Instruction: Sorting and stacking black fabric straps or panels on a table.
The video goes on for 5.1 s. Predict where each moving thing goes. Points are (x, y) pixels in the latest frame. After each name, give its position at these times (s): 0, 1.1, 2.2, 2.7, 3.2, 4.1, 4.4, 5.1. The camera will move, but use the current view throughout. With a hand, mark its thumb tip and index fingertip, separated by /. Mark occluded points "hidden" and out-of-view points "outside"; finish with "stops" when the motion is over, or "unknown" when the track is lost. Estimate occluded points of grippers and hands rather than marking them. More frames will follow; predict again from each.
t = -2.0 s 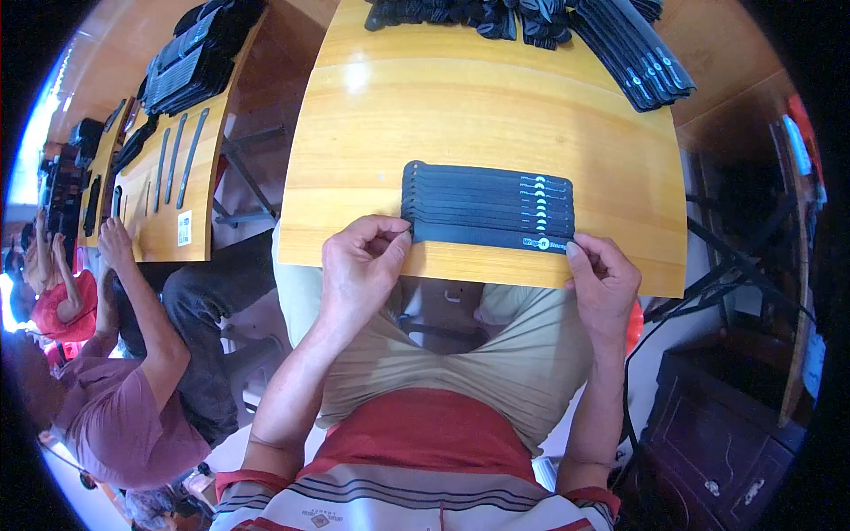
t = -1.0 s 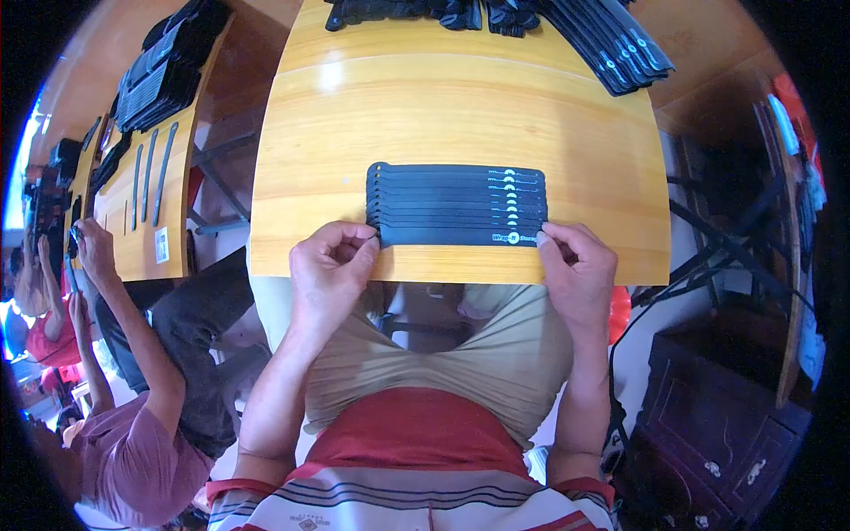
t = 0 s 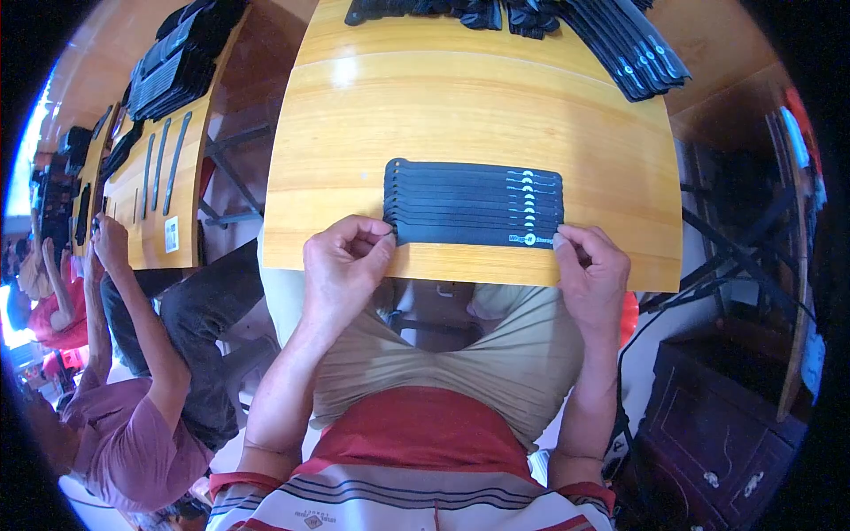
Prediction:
left hand: (389, 236)/(387, 237) (385, 237)/(382, 234) (386, 238)/(383, 230) (409, 252)/(403, 229) (456, 280)/(448, 229) (442, 287)/(454, 229) (429, 288)/(436, 221) (405, 283)/(396, 217)
right hand: (560, 240)/(560, 232) (558, 241)/(558, 233) (556, 239)/(558, 229) (557, 237)/(560, 228) (473, 266)/(488, 231) (456, 279)/(470, 235) (488, 281)/(511, 242) (497, 271)/(537, 223)

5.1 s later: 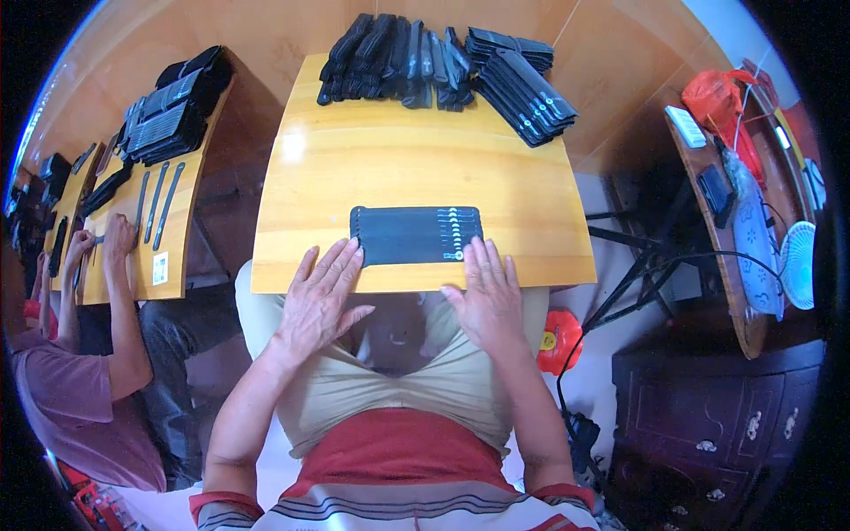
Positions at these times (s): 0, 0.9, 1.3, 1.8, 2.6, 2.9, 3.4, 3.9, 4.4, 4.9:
black panel of joined straps: (416, 235) (416, 233) (415, 233) (405, 212) (513, 139) (442, 203) (408, 225) (546, 78) (544, 94) hidden
left hand: (365, 308)/(356, 252) (361, 245)/(359, 246) (361, 231)/(361, 233) (336, 229)/(341, 229) (349, 242)/(349, 235) (365, 246)/(362, 235) (399, 215)/(409, 219) (431, 224)/(425, 208) (455, 202)/(454, 193) (506, 101)/(506, 115)
right hand: (438, 290)/(464, 249) (393, 274)/(404, 244) (378, 255)/(385, 243) (396, 211)/(402, 210) (520, 118)/(520, 116) (447, 182)/(446, 179) (413, 227)/(429, 183) (537, 103)/(555, 71) (523, 97)/(539, 72) (514, 90)/(527, 66)

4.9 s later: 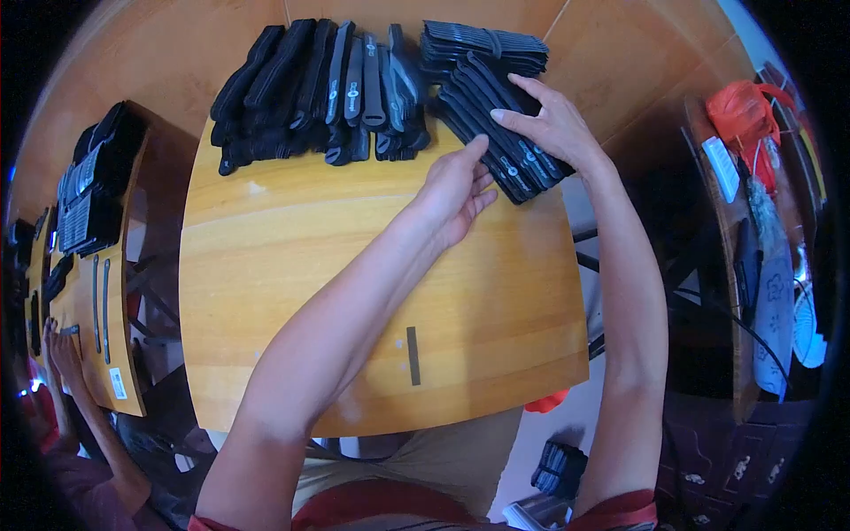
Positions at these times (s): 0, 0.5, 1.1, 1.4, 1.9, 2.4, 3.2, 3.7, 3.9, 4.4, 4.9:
thick stack of black strap panels: (502, 127) (512, 136) (510, 241) (501, 278) (431, 317) (350, 306) (348, 308) (348, 310) (344, 311) (345, 310) (352, 303)
left hand: (483, 137)/(483, 152) (497, 137)/(494, 154) (506, 254)/(475, 250) (503, 292)/(469, 278) (426, 332)/(377, 288) (337, 300)/(315, 283) (353, 314)/(284, 265) (355, 317)/(284, 254) (349, 312)/(280, 257) (350, 309)/(290, 268) (360, 308)/(306, 264)
right hand: (494, 117)/(514, 74) (509, 129)/(520, 86) (534, 222)/(516, 207) (528, 258)/(511, 234) (467, 288)/(450, 256) (363, 280)/(366, 264) (392, 271)/(386, 283) (401, 271)/(389, 282) stops

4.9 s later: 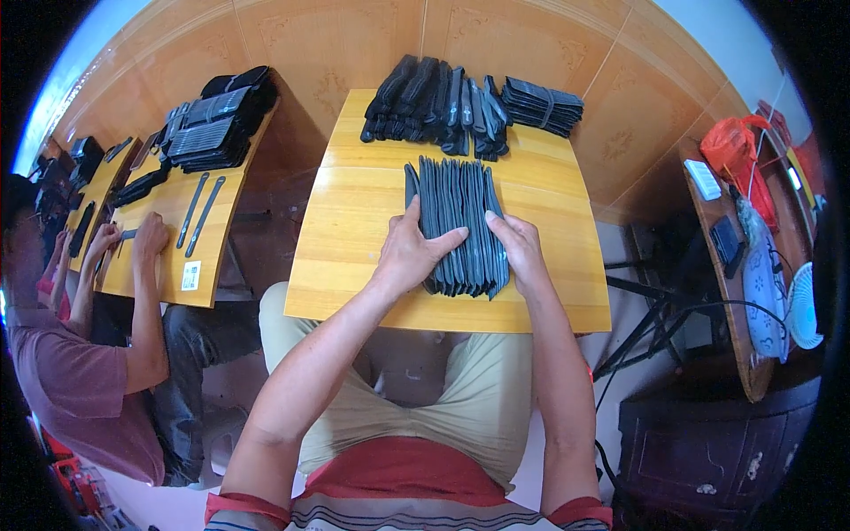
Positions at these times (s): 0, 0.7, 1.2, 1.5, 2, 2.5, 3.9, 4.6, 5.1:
thick stack of black strap panels: (457, 227) (457, 225) (453, 225) (457, 227) (455, 225) (452, 225) (449, 224) (447, 223) (439, 222)
left hand: (459, 234)/(419, 209) (462, 229)/(417, 186) (472, 244)/(416, 186) (468, 244)/(427, 182) (480, 242)/(466, 217) (481, 251)/(468, 218) (477, 253)/(471, 218) (467, 249)/(464, 215) (457, 249)/(456, 214)
right hand: (489, 214)/(478, 223) (488, 213)/(480, 227) (481, 225)/(477, 232) (488, 229)/(480, 232) (482, 224)/(486, 220) (484, 222)/(481, 223) (511, 240)/(500, 220) stops

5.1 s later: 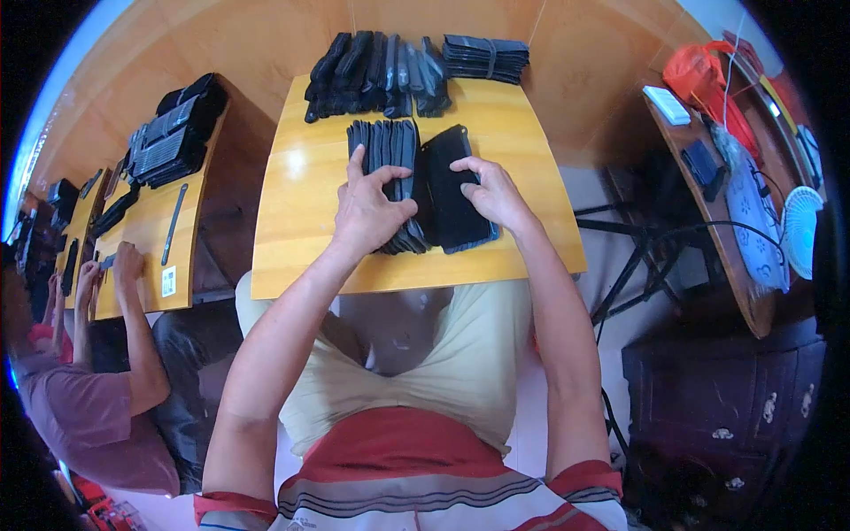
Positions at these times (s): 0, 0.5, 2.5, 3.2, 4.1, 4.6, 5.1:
thick stack of black strap panels: (386, 183) (403, 184) (361, 183) (367, 182) (367, 180) (377, 181) (372, 188)
small bunch of black strap panels: (458, 189) (451, 183) (452, 194) (430, 164) (493, 179) (476, 171) (476, 171)
left hand: (408, 206)/(403, 172) (428, 205)/(412, 168) (356, 199)/(345, 166) (359, 192)/(364, 172) (366, 198)/(357, 181) (391, 199)/(373, 163) (381, 190)/(360, 157)
right hand: (468, 185)/(455, 170) (431, 167)/(445, 185) (467, 191)/(469, 178) (484, 151)/(483, 136) (504, 169)/(510, 142) (445, 166)/(449, 157) (381, 182)/(402, 168)

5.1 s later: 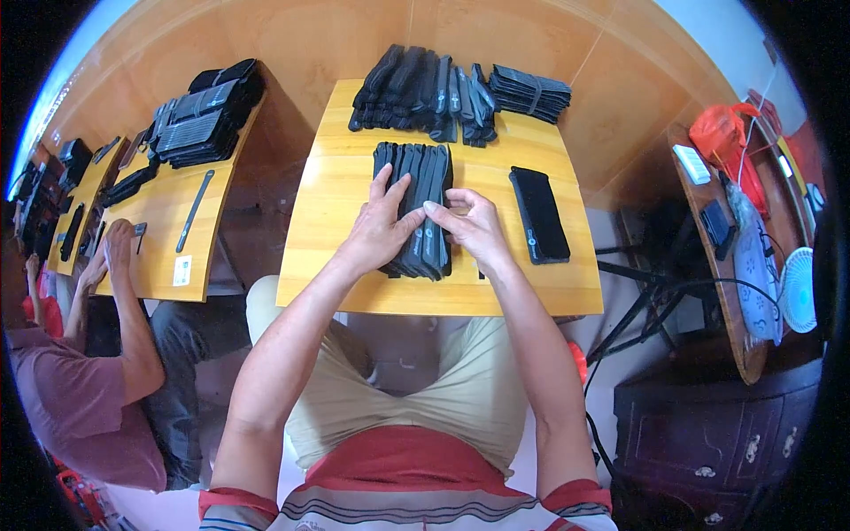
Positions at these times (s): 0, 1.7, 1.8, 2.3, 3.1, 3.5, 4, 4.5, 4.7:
small bunch of black strap panels: hidden (458, 212) (457, 213) (556, 203) (539, 214) stops
left hand: (423, 213)/(403, 176) (429, 227)/(416, 189) (429, 228)/(415, 189) (416, 227)/(407, 190) (419, 229)/(406, 190) (420, 228)/(407, 190) (431, 217)/(417, 193) stops
right hand: (425, 206)/(442, 193) (452, 216)/(462, 193) (452, 216)/(462, 193) (565, 193)/(558, 186) (551, 209)/(555, 199) (551, 211)/(556, 202) (423, 196)/(445, 193) (437, 194)/(438, 195) (451, 210)/(451, 210)

